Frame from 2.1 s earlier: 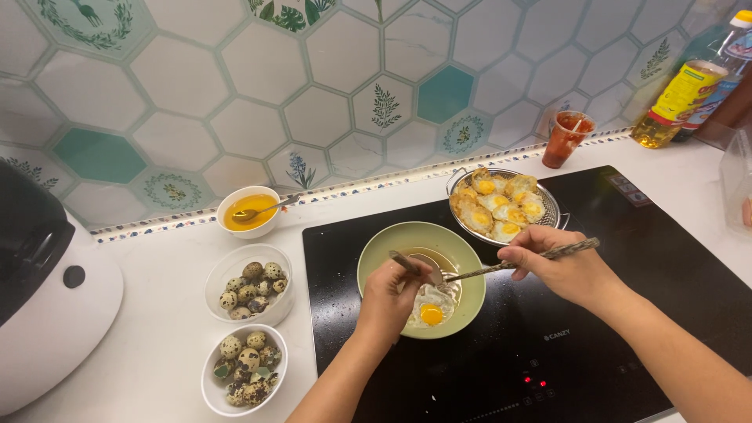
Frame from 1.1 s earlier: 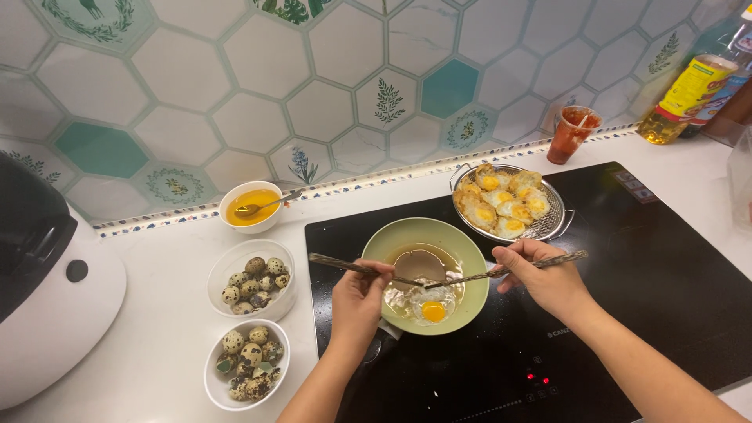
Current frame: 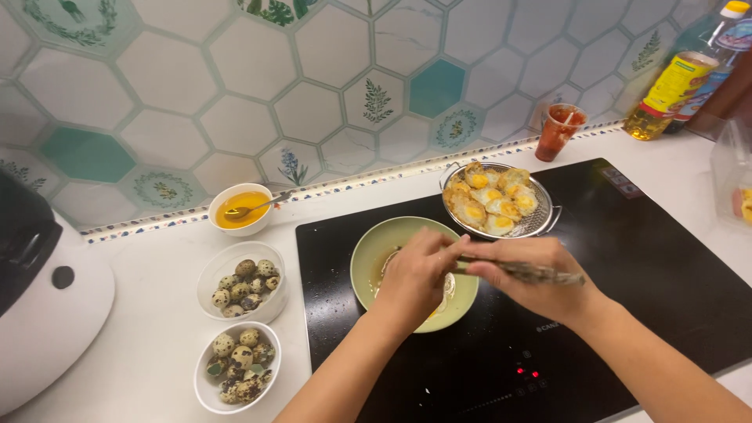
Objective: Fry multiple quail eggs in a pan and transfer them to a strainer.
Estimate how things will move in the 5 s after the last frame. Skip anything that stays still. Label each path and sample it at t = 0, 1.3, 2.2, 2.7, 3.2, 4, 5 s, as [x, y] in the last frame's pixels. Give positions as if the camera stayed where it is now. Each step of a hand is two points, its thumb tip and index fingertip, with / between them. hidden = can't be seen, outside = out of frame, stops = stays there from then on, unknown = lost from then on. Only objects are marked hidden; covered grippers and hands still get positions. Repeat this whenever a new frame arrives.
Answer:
dark patterned chopstick: [519, 271] [536, 246] [494, 275] [497, 255] [549, 262] [484, 232] [503, 260]
dark patterned chopstick: [515, 269] [543, 252] [488, 273] [490, 251] [541, 257] [479, 230] [499, 256]
left hand: [446, 268]/[467, 238] outside/[474, 420] [343, 397]/[319, 353] [349, 401]/[327, 357] [346, 390]/[336, 354] [340, 385]/[332, 354] [345, 393]/[331, 355]
right hand: [476, 273]/[468, 238] [572, 214]/[534, 235] [497, 247]/[481, 264] [503, 229]/[486, 242] [574, 229]/[560, 251] [461, 242]/[481, 240] [489, 254]/[482, 254]

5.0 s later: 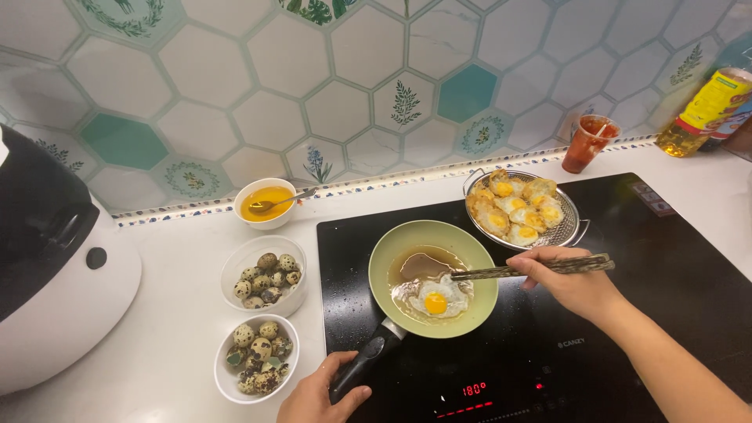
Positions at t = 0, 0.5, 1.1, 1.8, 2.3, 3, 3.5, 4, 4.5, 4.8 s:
dark patterned chopstick: [535, 270] [557, 278] [569, 284] [533, 283] [551, 288] [531, 281] [563, 290] [570, 298] [530, 295] [522, 293]
dark patterned chopstick: [531, 266] [553, 272] [565, 279] [530, 277] [548, 281] [529, 275] [562, 283] [567, 292] [528, 289] [519, 287]
right hand: [521, 263]/[512, 263] [541, 269]/[533, 266] [556, 268]/[545, 272] [523, 270]/[513, 271] [549, 267]/[530, 272] [526, 262]/[511, 269] [561, 266]/[544, 273] [563, 277]/[546, 282] [522, 280]/[510, 281] [513, 278]/[502, 279]

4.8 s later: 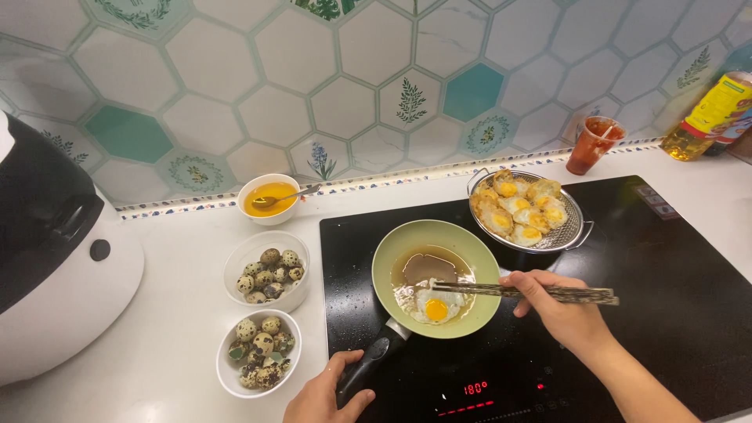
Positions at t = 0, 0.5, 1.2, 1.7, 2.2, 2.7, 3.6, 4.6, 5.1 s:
dark patterned chopstick: [525, 294] [550, 286] [545, 298] [534, 296] [558, 292] [571, 298] [561, 303] stops
dark patterned chopstick: [523, 288] [548, 280] [543, 291] [532, 290] [556, 286] [569, 291] [558, 297] stops
left hand: [368, 397]/[358, 351] [367, 397]/[358, 352] [367, 397]/[358, 351] [368, 397]/[358, 352] [397, 387]/[396, 354] outside outside/[456, 419] [365, 401]/[356, 362] outside
right hand: [517, 278]/[505, 280] [537, 270]/[527, 273] [533, 284]/[522, 283] [521, 282]/[509, 280] [549, 273]/[535, 277] [567, 278]/[550, 281] [553, 282]/[537, 286] [559, 283]/[540, 288] [560, 281]/[540, 287]

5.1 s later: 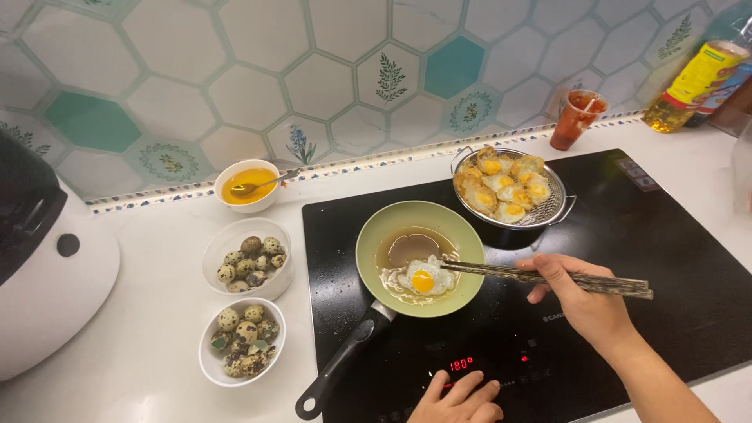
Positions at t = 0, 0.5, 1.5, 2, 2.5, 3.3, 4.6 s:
dark patterned chopstick: [546, 280] [555, 284] [539, 281] [539, 285] [526, 285] [525, 268] [529, 268]
dark patterned chopstick: [544, 274] [552, 277] [538, 274] [537, 278] [524, 279] [524, 262] [529, 263]
left hand: [491, 420]/[488, 414] [455, 407]/[453, 373] [346, 376]/[334, 334] [350, 383]/[337, 343] stops
right hand: [540, 258]/[522, 266] [549, 263]/[530, 270] [531, 263]/[518, 264] [534, 261]/[516, 271] [509, 276]/[503, 273] [517, 254]/[508, 254] [547, 236]/[527, 263]

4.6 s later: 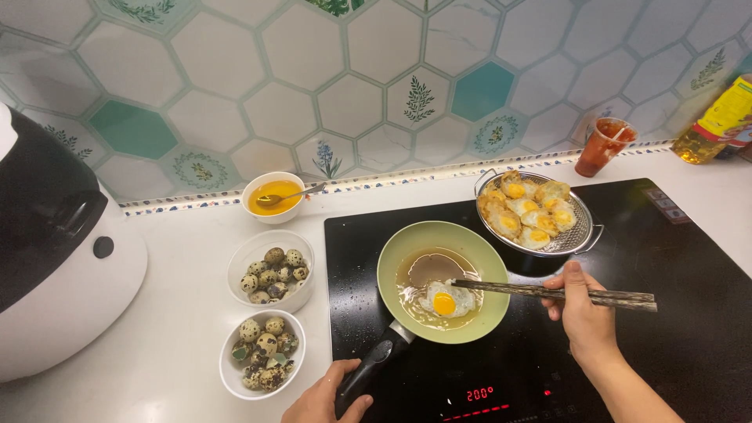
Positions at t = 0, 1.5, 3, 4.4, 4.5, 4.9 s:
dark patterned chopstick: [553, 295] [572, 307] [571, 310] [588, 296] [593, 291] [578, 307]
dark patterned chopstick: [553, 289] [567, 299] [571, 306] [588, 292] [593, 286] [578, 301]
fried quail egg: [447, 301] [443, 301] [442, 308] [459, 301] stops
right hand: [573, 263]/[551, 289] [560, 290]/[546, 291] [591, 278]/[568, 303] [614, 262]/[589, 286] [621, 257]/[595, 282] [580, 271]/[557, 297]

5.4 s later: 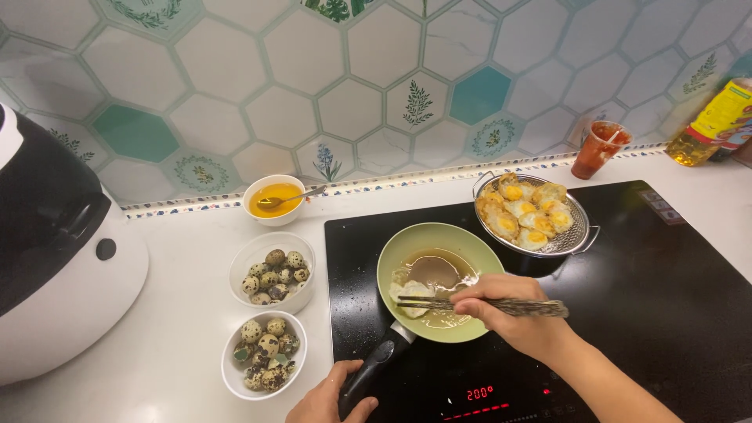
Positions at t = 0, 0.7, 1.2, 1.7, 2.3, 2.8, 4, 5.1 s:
dark patterned chopstick: [483, 308] [450, 280] [507, 279] [512, 298] [501, 316] [501, 322] [513, 311] [583, 322]
dark patterned chopstick: [481, 302] [442, 276] [384, 283] [376, 299] [360, 301] [347, 300] [389, 310] [580, 314]
fried quail egg: [414, 297] [425, 312] [419, 303] [436, 307] stops
left hand: [371, 403]/[358, 361] [422, 302]/[428, 284] [393, 298]/[397, 289] [385, 306]/[396, 305] [382, 307]/[383, 307] [368, 303]/[370, 304] [396, 307]/[407, 299] [371, 392]/[363, 359]
right hand: [462, 307]/[457, 301] [415, 308]/[428, 264] [488, 262]/[497, 280] [497, 283]/[502, 298] [490, 304]/[491, 316] [492, 310]/[490, 320] [494, 310]/[498, 282] [603, 296]/[580, 308]

